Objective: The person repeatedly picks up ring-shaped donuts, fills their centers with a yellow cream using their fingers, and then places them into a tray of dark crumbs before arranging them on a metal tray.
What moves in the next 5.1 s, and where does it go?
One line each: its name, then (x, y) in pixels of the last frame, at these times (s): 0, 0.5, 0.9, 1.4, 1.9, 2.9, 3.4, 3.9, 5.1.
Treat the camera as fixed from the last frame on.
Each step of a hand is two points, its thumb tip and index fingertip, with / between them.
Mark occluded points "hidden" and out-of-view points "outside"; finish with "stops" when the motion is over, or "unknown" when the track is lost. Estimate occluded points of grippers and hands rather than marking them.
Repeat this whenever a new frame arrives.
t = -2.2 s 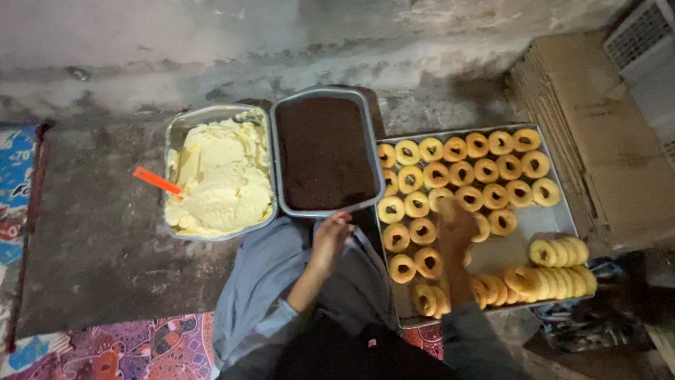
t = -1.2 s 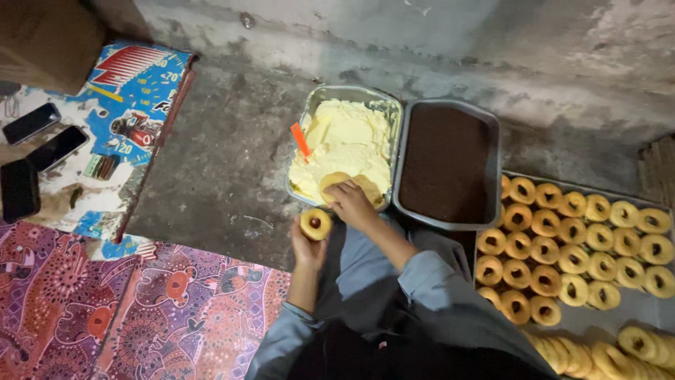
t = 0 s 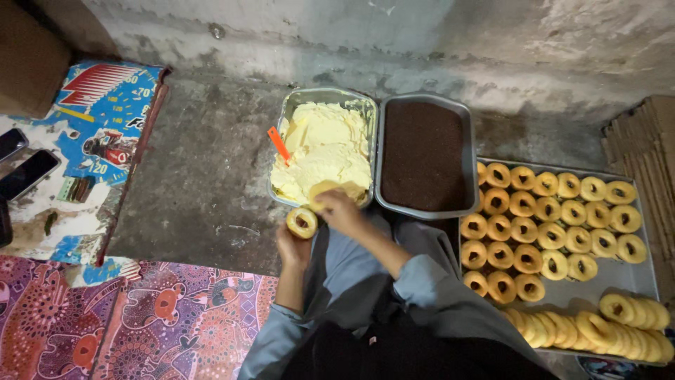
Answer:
golden ring donut: (324, 194) (325, 192) (319, 208) (343, 210) (370, 208) (386, 207) (371, 211) (437, 188) (460, 199)
golden ring donut: (302, 222) (302, 221) (306, 222) (320, 221) (348, 223) (351, 222) (357, 225) (399, 195) (459, 205)
left hand: (284, 220)/(299, 208) (285, 221)/(298, 209) (293, 220)/(306, 209) (303, 221)/(318, 210) (327, 219)/(346, 209) (330, 219)/(349, 209) (348, 224)/(360, 216) (398, 195)/(399, 198) (428, 190)/(426, 186)
right hand: (322, 214)/(316, 201) (321, 210)/(316, 199) (326, 226)/(322, 215) (346, 226)/(345, 215) (380, 208)/(380, 194) (381, 214)/(390, 195) (374, 231)/(372, 216) (436, 193)/(436, 183) (483, 204)/(478, 198)

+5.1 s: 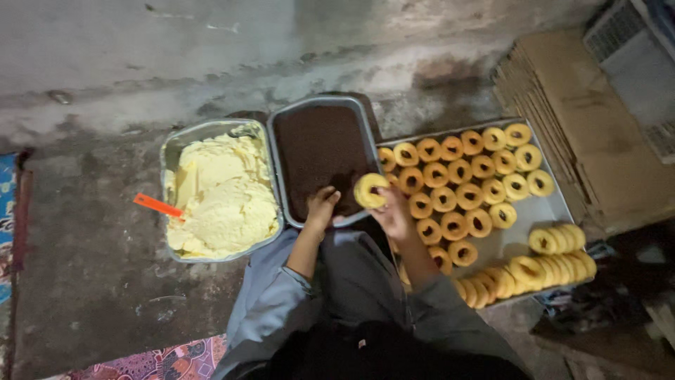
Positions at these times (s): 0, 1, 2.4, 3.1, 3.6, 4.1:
golden ring donut: (371, 190) (496, 247) (481, 249) stops
golden ring donut: (542, 242) (542, 242) (534, 235) (349, 232) (252, 268) (204, 236)
golden ring donut: hidden hidden hidden (310, 248) (247, 271) (210, 279)
left hand: (336, 194)/(335, 189) (315, 214)/(310, 206) (311, 219)/(308, 214) (312, 246)/(313, 241) (229, 268)/(249, 254) (188, 286)/(203, 268)
right hand: (388, 192)/(383, 185) (498, 243)/(490, 230) (549, 224)/(555, 223) (370, 227)/(358, 220) (251, 264)/(249, 254) (214, 250)/(199, 244)

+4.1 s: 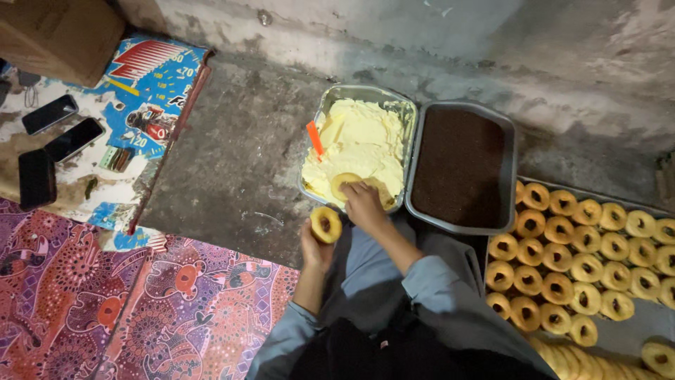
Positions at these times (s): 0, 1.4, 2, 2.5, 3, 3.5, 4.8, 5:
golden ring donut: (346, 186) (349, 215) (378, 222) (472, 206) (478, 206) (483, 202) (647, 322) (647, 322)
golden ring donut: (325, 224) (331, 223) (364, 225) (441, 216) (447, 197) (477, 207) hidden hidden
golden ring donut: (659, 358) (659, 358) (659, 358) (659, 358) (659, 358) (659, 358) outside outside
left hand: (307, 220)/(323, 211) (311, 218)/(327, 208) (350, 219)/(368, 214) (434, 213)/(437, 212) (438, 193)/(445, 193) (459, 201)/(467, 202) (426, 204)/(417, 190) (427, 205)/(417, 191)
right hand: (350, 201)/(343, 190) (351, 233)/(344, 220) (386, 238)/(382, 226) (475, 211)/(477, 199) (492, 212)/(494, 201) (507, 210)/(508, 201) outside outside

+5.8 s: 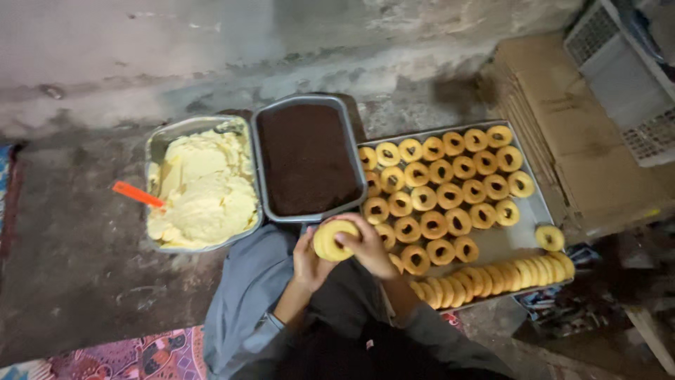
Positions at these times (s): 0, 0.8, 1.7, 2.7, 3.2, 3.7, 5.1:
golden ring donut: (340, 239) (181, 232) (173, 254) (319, 184) (296, 178) (326, 186) (487, 241)
golden ring donut: (325, 243) (182, 276) (191, 273) (287, 190) (289, 193) (315, 194) hidden
left hand: (310, 229)/(330, 221) (156, 285)/(176, 267) (169, 274)/(182, 258) (289, 200)/(283, 193) (278, 197)/(287, 189) (302, 194)/(311, 192) (262, 220)/(252, 211)
right hand: (337, 235)/(339, 219) (184, 247)/(173, 242) (179, 273)/(168, 263) (324, 185)/(324, 178) (302, 192)/(301, 181) (337, 189)/(338, 182) (490, 235)/(491, 226)

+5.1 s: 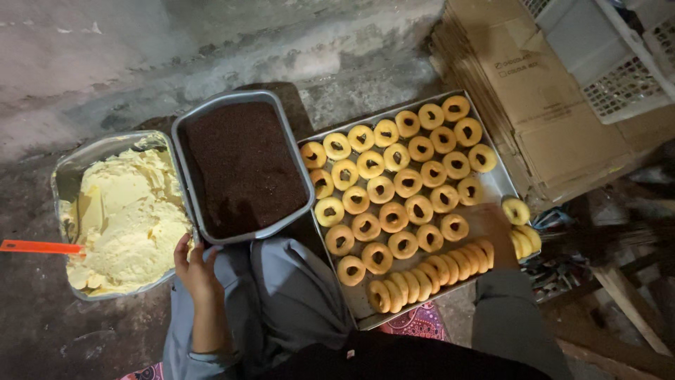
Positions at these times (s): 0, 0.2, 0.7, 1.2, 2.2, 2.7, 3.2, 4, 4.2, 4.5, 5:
golden ring donut: (516, 210) (517, 208) (396, 261) (375, 297) (224, 302) (220, 306) (219, 308) (185, 315) (166, 320) (116, 272) (114, 279)
golden ring donut: (379, 296) (379, 296) (379, 296) (375, 306) (226, 317) (222, 322) (223, 324) (199, 313) (182, 317) (152, 316) (153, 309)
left hand: (198, 246)/(186, 237) (190, 248)/(176, 238) (184, 252)/(170, 241) (183, 269)/(173, 259) (196, 318)/(209, 287) (192, 323)/(205, 289) (193, 326)/(204, 291) (149, 324)/(171, 303) (131, 329)/(158, 310) (93, 340)/(122, 315) (92, 336)/(115, 309)
right hand: (455, 224)/(456, 213) (470, 225)/(474, 214) (395, 260)/(405, 245) (368, 306)/(377, 289) (374, 280)/(378, 247) (362, 276)/(371, 247) (351, 290)/(354, 256) (172, 358)/(158, 334) (147, 350)/(139, 337) (110, 297)/(97, 293) (100, 307)/(90, 303)

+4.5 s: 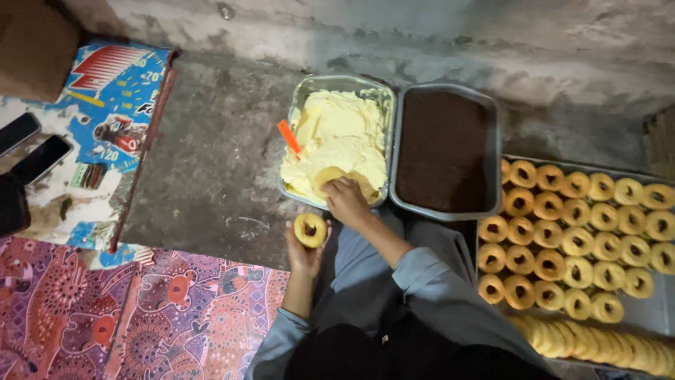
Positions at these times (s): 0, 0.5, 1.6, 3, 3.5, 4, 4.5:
golden ring donut: (330, 180) (326, 184) (345, 206) (382, 240) (392, 228) (443, 187) (464, 190)
golden ring donut: (309, 229) (307, 222) (327, 229) (369, 239) (376, 240) (389, 213) (433, 179)
left hand: (287, 224)/(310, 216) (283, 219)/(302, 208) (306, 222)/(327, 215) (357, 234)/(376, 226) (359, 230)/(378, 226) (373, 210)/(386, 205) (433, 186)/(429, 178)
right hand: (328, 198)/(324, 190) (322, 203)/(319, 195) (344, 221)/(344, 206) (389, 263)/(386, 243) (396, 246)/(390, 231) (439, 202)/(438, 189) (482, 191)/(476, 182)

